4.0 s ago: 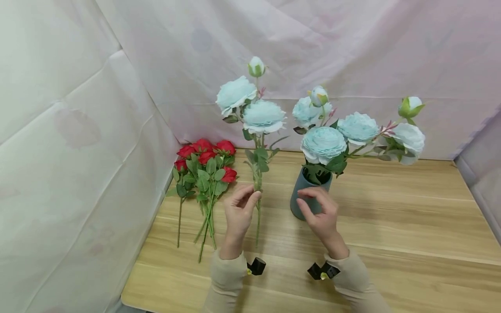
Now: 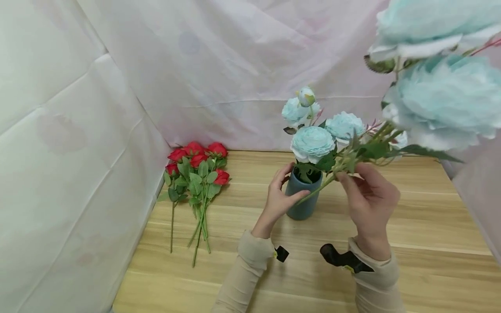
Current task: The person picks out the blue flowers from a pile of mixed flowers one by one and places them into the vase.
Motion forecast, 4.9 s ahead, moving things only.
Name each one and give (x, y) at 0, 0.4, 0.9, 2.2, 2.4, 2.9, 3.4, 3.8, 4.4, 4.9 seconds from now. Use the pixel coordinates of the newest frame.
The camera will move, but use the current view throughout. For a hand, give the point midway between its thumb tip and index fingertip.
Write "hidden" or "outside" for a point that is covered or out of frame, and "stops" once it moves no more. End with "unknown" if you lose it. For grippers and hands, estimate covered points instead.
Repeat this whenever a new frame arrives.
light blue flower stem with two blooms and a bud: (432, 111) (466, 86) (447, 78) (368, 116) (359, 123) (343, 136) (344, 141) (350, 146) (343, 150) (338, 153)
right hand: (344, 170) (372, 147) (360, 141) (331, 163) (328, 165) (322, 173) (319, 178) stops

